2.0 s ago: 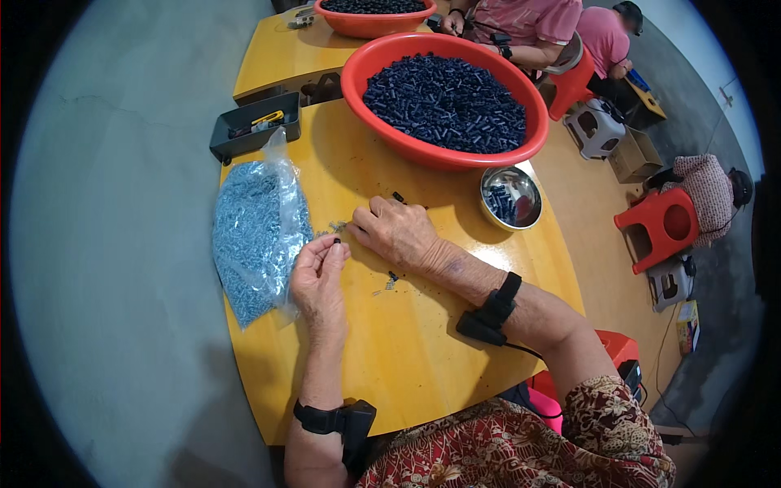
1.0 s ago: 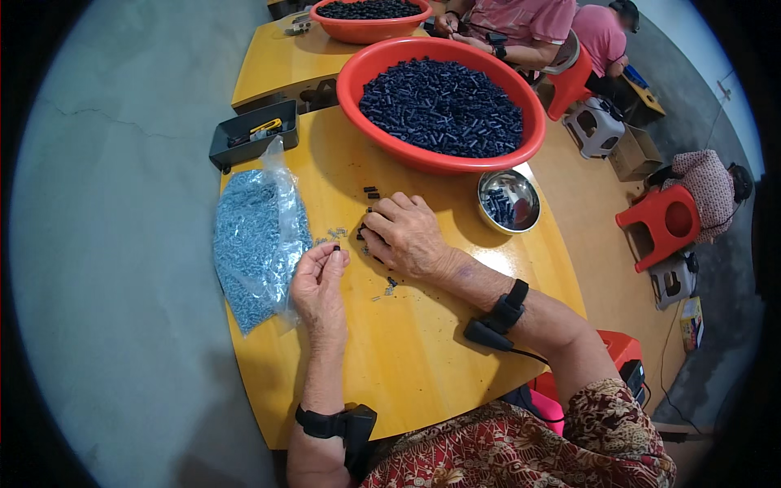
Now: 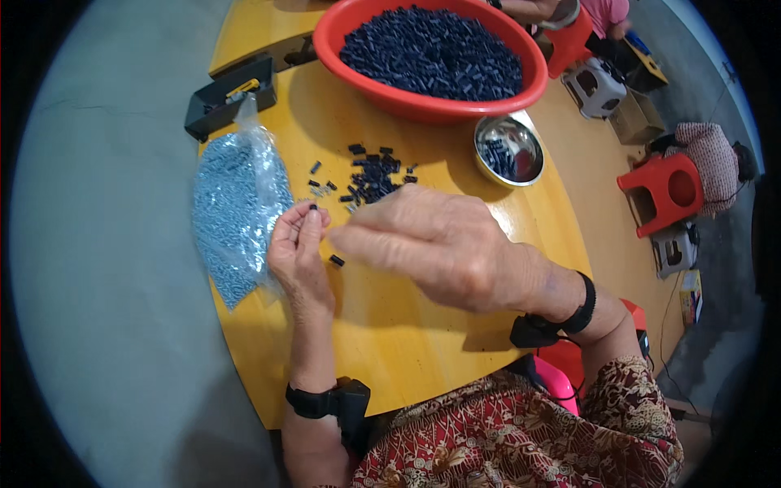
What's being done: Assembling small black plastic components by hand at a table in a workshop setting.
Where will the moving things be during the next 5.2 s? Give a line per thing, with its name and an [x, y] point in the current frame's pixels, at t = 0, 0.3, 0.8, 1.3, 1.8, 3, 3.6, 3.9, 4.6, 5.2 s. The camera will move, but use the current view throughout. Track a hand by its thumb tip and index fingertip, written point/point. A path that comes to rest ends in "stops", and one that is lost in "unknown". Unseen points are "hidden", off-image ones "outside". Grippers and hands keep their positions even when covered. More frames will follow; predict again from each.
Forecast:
black plastic tube: [312, 207] [307, 205] [318, 197] [327, 195] [287, 271] [346, 274] [371, 276] [383, 275] [401, 285] [401, 289]
small metal spring: hidden hidden hidden hidden hidden [356, 276] [387, 285] [395, 284] [411, 283] hidden
left hand: [313, 213]/[312, 207] [306, 209]/[305, 201] [320, 202]/[315, 194] [330, 201]/[320, 185] [287, 277]/[283, 265] [348, 285]/[340, 266] [372, 289]/[366, 269] [383, 287]/[373, 267] [400, 296]/[389, 279] [399, 301]/[392, 288]
right hand: [389, 268]/[358, 244] [399, 454]/[370, 424] outside outside [383, 363]/[365, 349] [373, 288]/[368, 272] [407, 295]/[404, 283] [410, 295]/[411, 285] [424, 288]/[429, 281] [423, 304]/[420, 295]

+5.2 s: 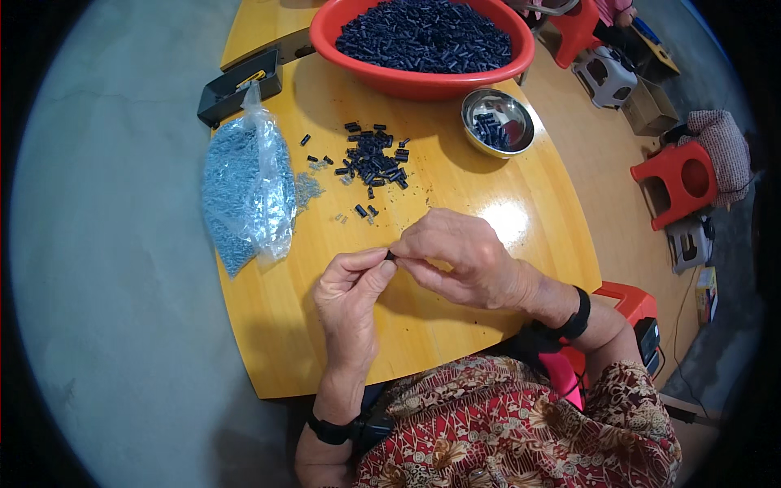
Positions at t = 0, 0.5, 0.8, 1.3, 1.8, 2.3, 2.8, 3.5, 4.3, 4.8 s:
black plastic tube: [389, 255] [402, 258] hidden hidden hidden [359, 257] [350, 235] [376, 247] [402, 250] [405, 253]
thin black plastic plunger: hidden hidden hidden hidden hidden hidden [365, 241] [395, 249] [420, 237] [416, 246]
left hand: [387, 267]/[380, 254] [385, 252]/[393, 243] [388, 258]/[406, 255] [389, 266]/[405, 261] [375, 271]/[387, 265] [363, 265]/[358, 256] [351, 243]/[349, 236] [379, 258]/[375, 248] [397, 258]/[399, 245] [401, 262]/[399, 247]
right hand: [409, 268]/[402, 256] [409, 266]/[415, 251] [408, 267]/[414, 252] [409, 276]/[413, 260] [392, 281]/[393, 261] [380, 214]/[379, 205] [379, 250]/[379, 237] [411, 251]/[407, 242] [436, 240]/[440, 233] [430, 251]/[436, 242]

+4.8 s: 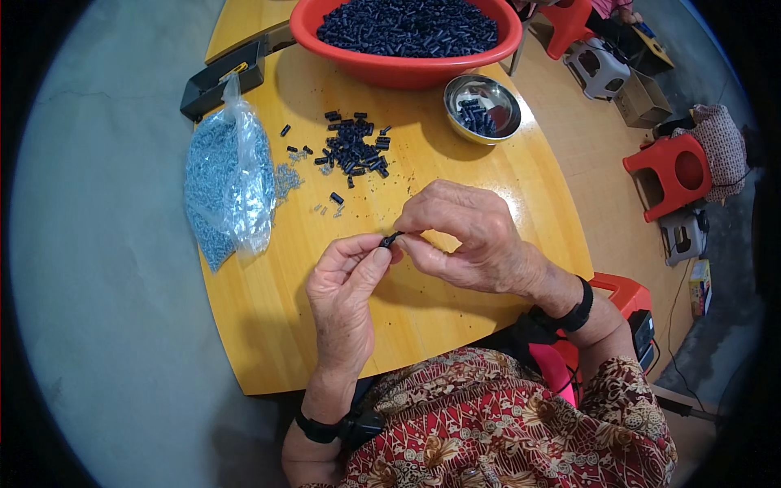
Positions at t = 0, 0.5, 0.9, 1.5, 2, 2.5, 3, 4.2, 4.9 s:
black plastic tube: [384, 244] [384, 243] [388, 243] [405, 248] [401, 247] [404, 243] [415, 243] stops
thin black plastic plunger: [394, 237] [389, 238] hidden hidden hidden [403, 232] [415, 229] stops
left hand: [381, 253]/[379, 238] [381, 252]/[379, 236] [382, 250]/[381, 236] [384, 249]/[396, 241] [383, 243]/[394, 235] [396, 245]/[397, 226] [397, 237]/[407, 227] [411, 250]/[425, 250] [412, 248]/[420, 240]
right hand: [410, 242]/[415, 232] [405, 246]/[413, 237] [402, 257]/[398, 238] [410, 259]/[409, 237] [411, 260]/[410, 234] [417, 260]/[411, 229] [427, 252]/[427, 226] [430, 252]/[435, 231] [430, 246]/[430, 231]

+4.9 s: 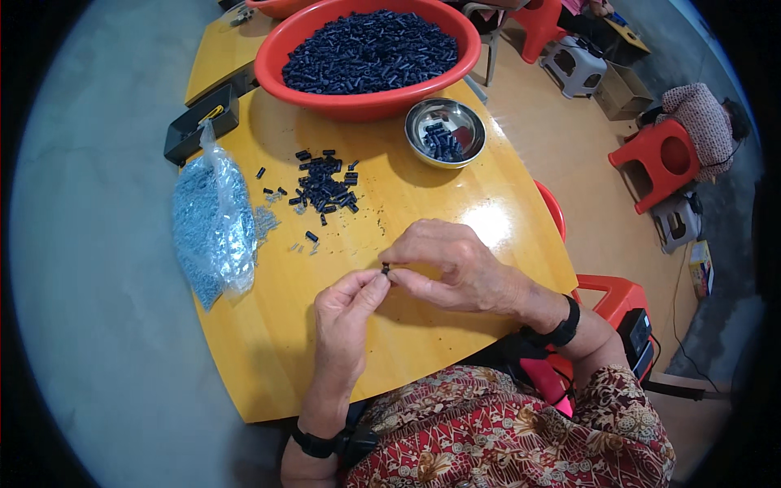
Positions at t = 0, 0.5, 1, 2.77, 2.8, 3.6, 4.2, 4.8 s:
black plastic tube: [386, 272] [391, 271] [393, 274] [394, 269] [394, 269] [398, 269] [406, 277] [407, 280]
left hand: [383, 279]/[392, 270] [383, 275]/[399, 273] [388, 280]/[404, 278] [384, 275]/[396, 267] [385, 275]/[397, 267] [391, 274]/[406, 273] [403, 279]/[413, 284] [393, 267]/[400, 262]
right hand: [399, 277]/[397, 263] [397, 284]/[400, 259] [398, 287]/[416, 266] [402, 283]/[401, 253] [401, 283]/[400, 254] [403, 280]/[416, 259] [409, 286]/[425, 269] [411, 286]/[421, 268]

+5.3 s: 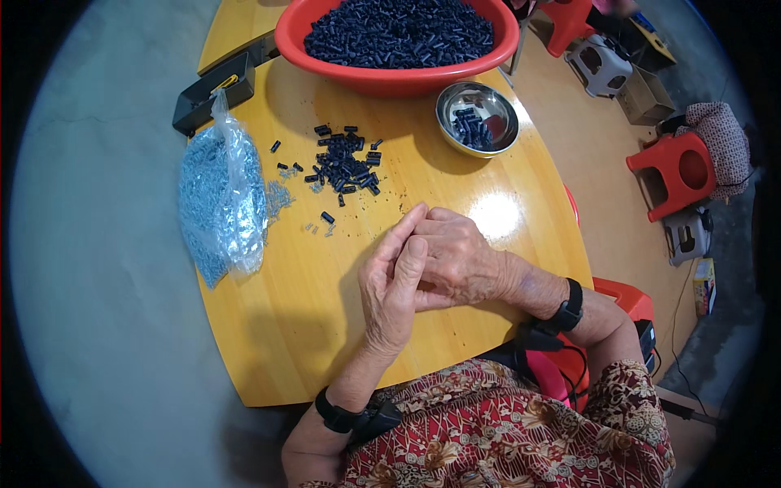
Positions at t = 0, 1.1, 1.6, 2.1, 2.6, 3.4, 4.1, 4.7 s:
black plastic tube: hidden [410, 256] [423, 255] [427, 247] [495, 139] hidden hidden hidden
thin black plastic plunger: hidden [410, 245] [421, 244] [428, 234] hidden hidden hidden hidden
black plastic tube: [327, 217] [327, 217] [327, 217] [327, 217] [327, 217] [327, 217] [339, 246] [351, 274]
left hand: [418, 237]/[421, 210] [404, 257]/[392, 230] [411, 253]/[404, 222] [398, 246]/[402, 223] [352, 258]/[359, 243] [303, 272]/[305, 259] [308, 270]/[311, 254] [341, 272]/[342, 260]
right hand: [404, 293]/[410, 268] [412, 264]/[431, 244] [422, 268]/[432, 242] [427, 264]/[428, 227] [487, 151]/[509, 141] [359, 217]/[345, 205] [344, 224]/[333, 214] [358, 288]/[349, 271]

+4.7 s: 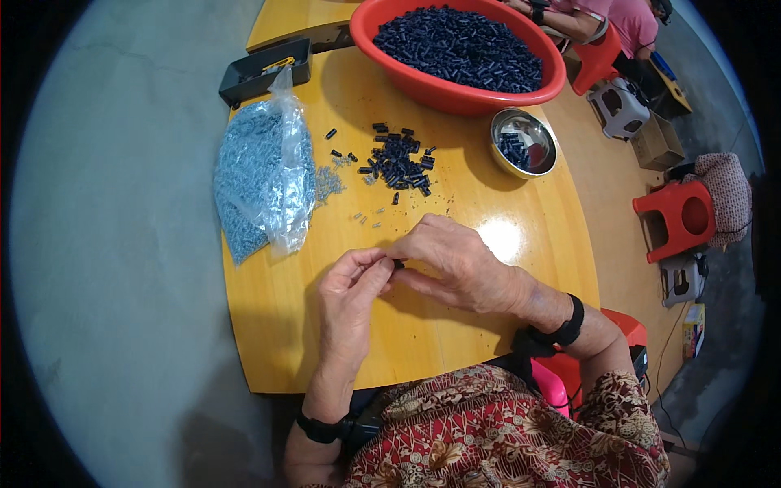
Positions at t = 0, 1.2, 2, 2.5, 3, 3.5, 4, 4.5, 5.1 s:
black plastic tube: [398, 265] hidden [358, 248] [381, 231] [411, 250] [420, 254] [419, 255] [428, 245] [421, 248]
small metal spring: hidden hidden [372, 218] [392, 240] [433, 234] [427, 246] [425, 249] [433, 241] hidden
left hand: [385, 262]/[386, 252] [382, 273]/[390, 263] [357, 255]/[362, 245] [378, 242]/[380, 226] [407, 256]/[411, 243] [415, 262]/[415, 249] [412, 260]/[414, 249] [421, 255]/[425, 241] [414, 254]/[420, 241]
right hand: [404, 279]/[402, 261] [404, 287]/[395, 268] [386, 222]/[386, 218] [404, 247]/[408, 237] [446, 244]/[449, 239] [440, 250]/[439, 247] [437, 254]/[439, 250] [443, 246]/[446, 242] [440, 256]/[441, 239]

